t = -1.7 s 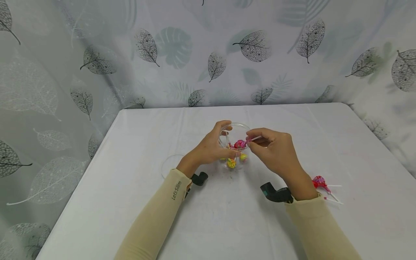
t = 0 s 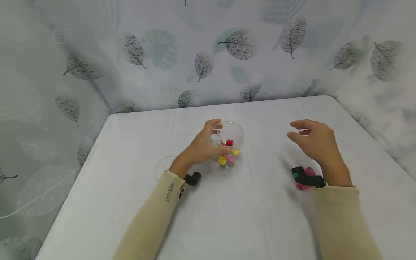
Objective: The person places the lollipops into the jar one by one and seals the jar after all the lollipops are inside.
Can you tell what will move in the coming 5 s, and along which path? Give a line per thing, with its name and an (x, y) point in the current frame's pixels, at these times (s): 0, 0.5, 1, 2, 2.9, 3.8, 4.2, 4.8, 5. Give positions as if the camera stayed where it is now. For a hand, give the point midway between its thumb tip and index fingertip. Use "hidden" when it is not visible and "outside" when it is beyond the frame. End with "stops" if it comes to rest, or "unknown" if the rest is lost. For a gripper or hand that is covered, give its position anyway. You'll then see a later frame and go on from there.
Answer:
red lollipop: hidden (302, 176) (302, 176) (298, 176) (288, 152) (283, 139) (279, 135) (274, 131) (273, 129)
right hand: (292, 129) (309, 158) (312, 169) (309, 170) (300, 149) (297, 136) (294, 133) (289, 127) (289, 125)

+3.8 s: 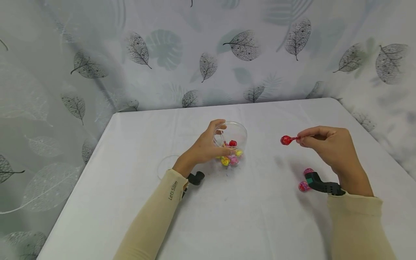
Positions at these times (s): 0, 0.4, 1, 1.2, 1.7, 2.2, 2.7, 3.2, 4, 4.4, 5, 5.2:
red lollipop: (287, 140) (283, 136) (278, 132) (278, 130) (273, 127) (269, 127) (266, 128) (263, 127) (249, 130) (239, 136) (236, 144) (236, 145)
right hand: (301, 137) (299, 134) (293, 128) (293, 126) (289, 123) (285, 123) (281, 123) (279, 122) (264, 126) (253, 130) (246, 137) (246, 138)

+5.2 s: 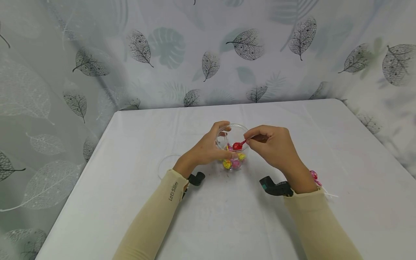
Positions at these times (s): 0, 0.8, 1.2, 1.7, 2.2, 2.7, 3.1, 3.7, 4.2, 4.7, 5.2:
pink lollipop: (313, 176) (313, 176) (313, 176) (313, 176) (312, 172) (307, 167) (308, 159) (307, 146) (303, 139) (298, 134) (292, 129)
right hand: (248, 139) (253, 137) (275, 140) (306, 162) (313, 175) (313, 167) (314, 158) (316, 146) (314, 138) (310, 132) (304, 128)

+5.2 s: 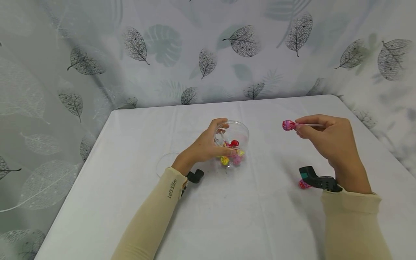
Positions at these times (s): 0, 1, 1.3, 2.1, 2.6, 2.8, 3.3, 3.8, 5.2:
pink lollipop: (289, 125) (276, 119) (270, 121) (256, 123) (250, 126) (246, 127) (240, 130) (234, 136) hidden
right hand: (301, 124) (286, 118) (280, 119) (266, 121) (260, 123) (256, 125) (250, 128) (243, 135) (241, 138)

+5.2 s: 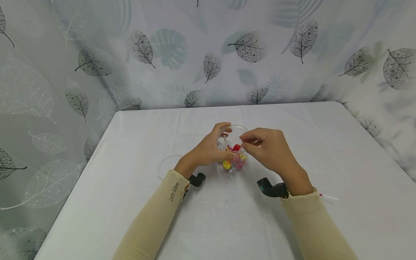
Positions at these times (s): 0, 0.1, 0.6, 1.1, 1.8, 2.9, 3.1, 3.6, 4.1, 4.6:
pink lollipop: (307, 192) (307, 192) (307, 192) (307, 192) (307, 191) (305, 174) (304, 167) (305, 152) (298, 141) (288, 132)
right hand: (245, 142) (245, 142) (260, 143) (293, 169) (303, 193) (311, 175) (311, 168) (314, 152) (309, 139) (300, 130)

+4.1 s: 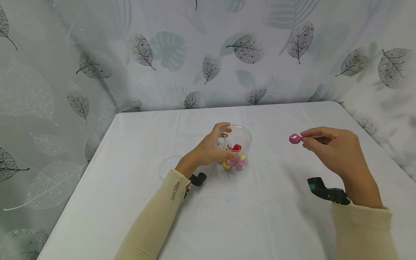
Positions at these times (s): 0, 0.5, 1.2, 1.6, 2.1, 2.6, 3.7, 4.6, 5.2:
pink lollipop: (296, 139) (286, 130) (274, 126) (267, 126) (260, 128) (254, 130) (241, 137) (238, 144) hidden
right hand: (307, 137) (298, 129) (284, 123) (278, 124) (270, 125) (262, 127) (250, 134) (245, 140) (244, 136)

